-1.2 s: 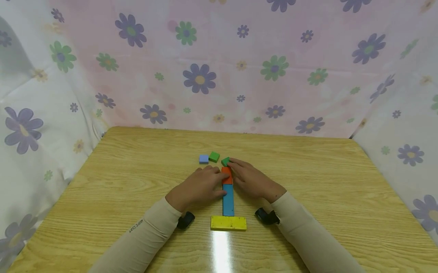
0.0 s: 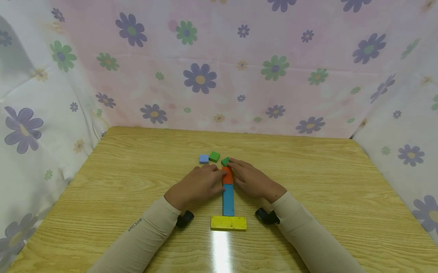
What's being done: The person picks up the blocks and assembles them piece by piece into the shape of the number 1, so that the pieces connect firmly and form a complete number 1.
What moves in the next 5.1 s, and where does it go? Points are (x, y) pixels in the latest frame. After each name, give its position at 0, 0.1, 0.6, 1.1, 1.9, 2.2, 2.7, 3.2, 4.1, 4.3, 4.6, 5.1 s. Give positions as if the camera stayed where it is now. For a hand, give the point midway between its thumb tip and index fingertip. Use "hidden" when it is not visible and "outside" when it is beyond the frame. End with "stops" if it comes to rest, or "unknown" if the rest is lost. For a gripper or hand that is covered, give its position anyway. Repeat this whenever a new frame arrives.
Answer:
left hand: (231, 183) (229, 182) (224, 176) (221, 172) (220, 170) (221, 171) (220, 171) (221, 175) stops

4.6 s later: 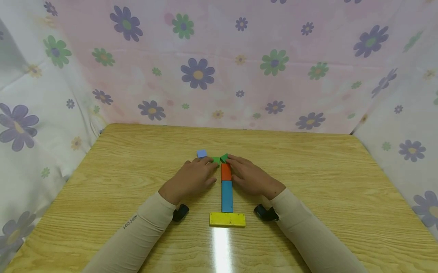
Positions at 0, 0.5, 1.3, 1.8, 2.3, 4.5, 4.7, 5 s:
light blue square block: (202, 154) (202, 154) (202, 154) (202, 154) (202, 153) (208, 161) stops
left hand: (221, 174) (220, 172) (220, 170) (215, 167) (211, 166) (214, 172) stops

